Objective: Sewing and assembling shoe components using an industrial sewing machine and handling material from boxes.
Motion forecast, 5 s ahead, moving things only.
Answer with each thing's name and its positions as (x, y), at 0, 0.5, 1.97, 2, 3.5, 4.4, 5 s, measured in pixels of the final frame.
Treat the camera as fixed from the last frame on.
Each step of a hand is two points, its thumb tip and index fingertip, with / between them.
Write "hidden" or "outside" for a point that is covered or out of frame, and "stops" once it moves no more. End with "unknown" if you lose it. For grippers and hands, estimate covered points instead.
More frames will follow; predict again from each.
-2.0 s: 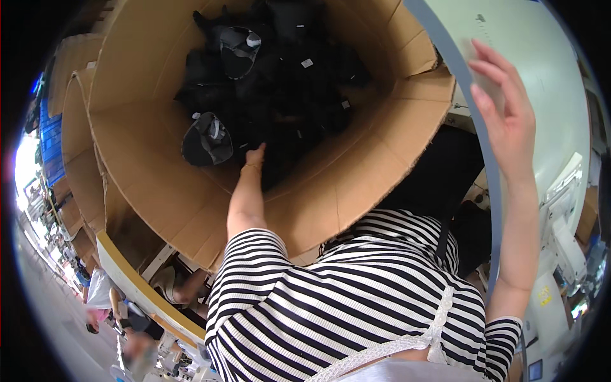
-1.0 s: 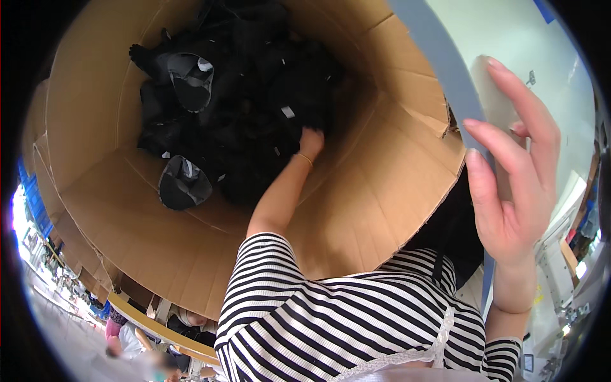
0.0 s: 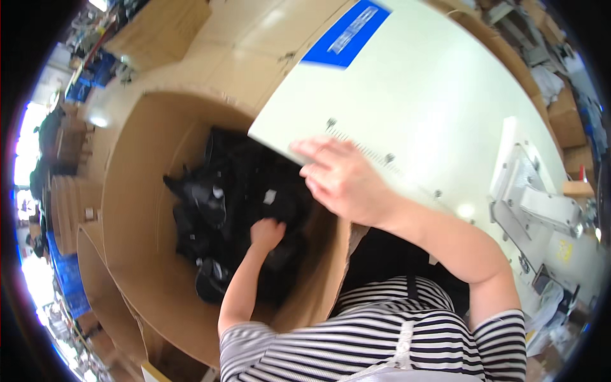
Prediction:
black shoe upper with gray lining: (277, 205) (305, 268) (552, 221) (552, 222) (575, 216) (575, 210) (580, 203)
left hand: (280, 224)/(272, 229) (151, 317)/(144, 293) (516, 297)/(508, 278) (522, 283)/(515, 272) (569, 225)/(569, 213) (564, 221)/(567, 205) (571, 220)/(576, 201)
right hand: (312, 180)/(305, 171) (396, 224)/(458, 148) (561, 229)/(548, 236) (561, 227)/(548, 235) (566, 250)/(553, 254) (569, 247)/(559, 247) (573, 238)/(564, 241)

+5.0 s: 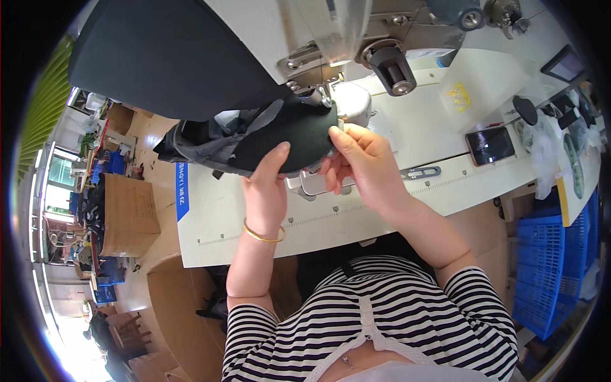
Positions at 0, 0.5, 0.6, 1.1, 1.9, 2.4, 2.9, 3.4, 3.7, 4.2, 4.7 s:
black shoe upper with gray lining: (256, 138) (255, 144) (257, 145) (258, 159) (268, 162) (267, 162) (267, 158) (271, 148) (270, 151) (247, 134) hidden
black shoe upper with gray lining: (166, 148) (166, 148) (166, 148) (166, 148) (166, 148) (166, 148) (166, 148) (166, 148) (166, 148) (166, 148) (207, 135)
left hand: (284, 148)/(278, 126) (297, 139)/(300, 131) (300, 136)/(305, 130) (335, 141)/(345, 144) (204, 116)/(227, 106) (186, 132)/(207, 117) (187, 139)/(198, 118) (180, 124)/(204, 104) (179, 125)/(203, 107) (198, 64)/(205, 61) (195, 128)/(183, 119)
right hand: (338, 129)/(328, 152) (340, 125)/(330, 146) (341, 125)/(331, 146) (348, 121)/(339, 145) (328, 152)/(307, 159) (334, 164)/(318, 160) (343, 138)/(325, 140) (345, 128)/(345, 155) (347, 132)/(349, 159) (324, 157)/(305, 163) (310, 208)/(302, 212)

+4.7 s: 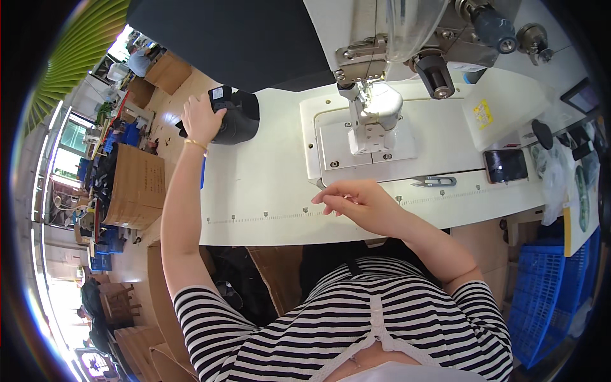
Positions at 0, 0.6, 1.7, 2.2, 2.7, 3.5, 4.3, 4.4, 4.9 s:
black shoe upper with gray lining: (231, 117) (218, 134) (285, 157) (302, 133) (304, 131) (307, 125) (303, 119) (301, 121) (299, 127)
left hand: (219, 108)/(208, 97) (217, 161)/(210, 130) (296, 203)/(303, 175) (301, 157)/(310, 135) (306, 160)/(316, 141) (304, 145)/(308, 123) (325, 132)/(324, 117) (329, 131)/(328, 117) (345, 121)/(358, 133)
right hand: (328, 199)/(319, 202) (291, 156)/(272, 134) (348, 162)/(346, 171) (369, 145)/(357, 157) (371, 147)/(357, 158) (366, 133)/(353, 143) (368, 123)/(358, 139) stops

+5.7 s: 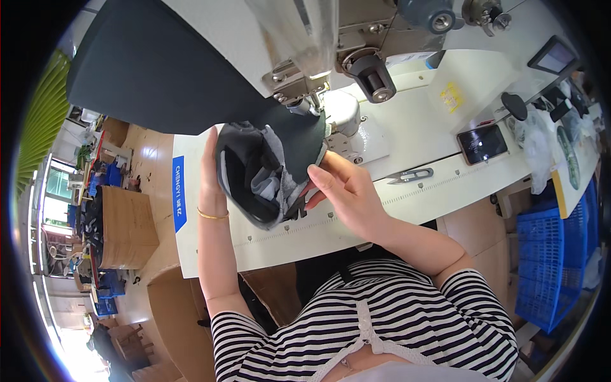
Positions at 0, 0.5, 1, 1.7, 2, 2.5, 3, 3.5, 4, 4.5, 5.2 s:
left hand: (210, 132)/(227, 124) (189, 145)/(209, 135) (187, 160)/(202, 148) (193, 157)/(202, 141) (195, 153)/(201, 137) (188, 88)/(190, 80) (188, 286)/(190, 285) (312, 333)/(314, 339) (315, 342)/(308, 341) (311, 340)/(310, 341) (188, 345)/(190, 343)
right hand: (316, 164)/(306, 175) (330, 151)/(324, 173) (336, 146)/(323, 161) (338, 140)/(323, 154) (339, 147)/(323, 154) (341, 187)/(326, 183) (262, 259)/(261, 254) (213, 281)/(203, 274) unknown

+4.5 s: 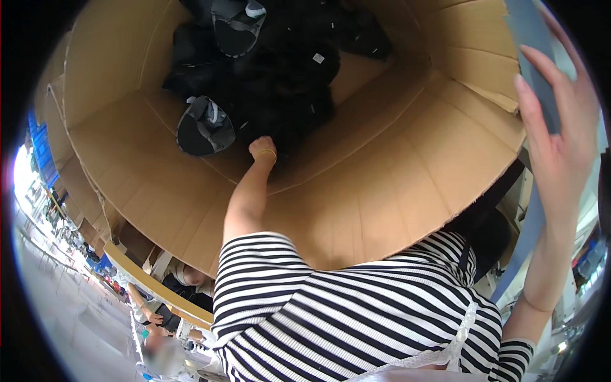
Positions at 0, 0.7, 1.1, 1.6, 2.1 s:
black shoe upper with gray lining: hidden (484, 343) (597, 241) (568, 259) (554, 278)
left hand: (264, 144)/(259, 142) outside/(109, 322) unknown
right hand: (529, 85)/(533, 51) (531, 284)/(600, 221) (582, 261)/(585, 241) (556, 279)/(563, 267) (543, 296)/(546, 283)

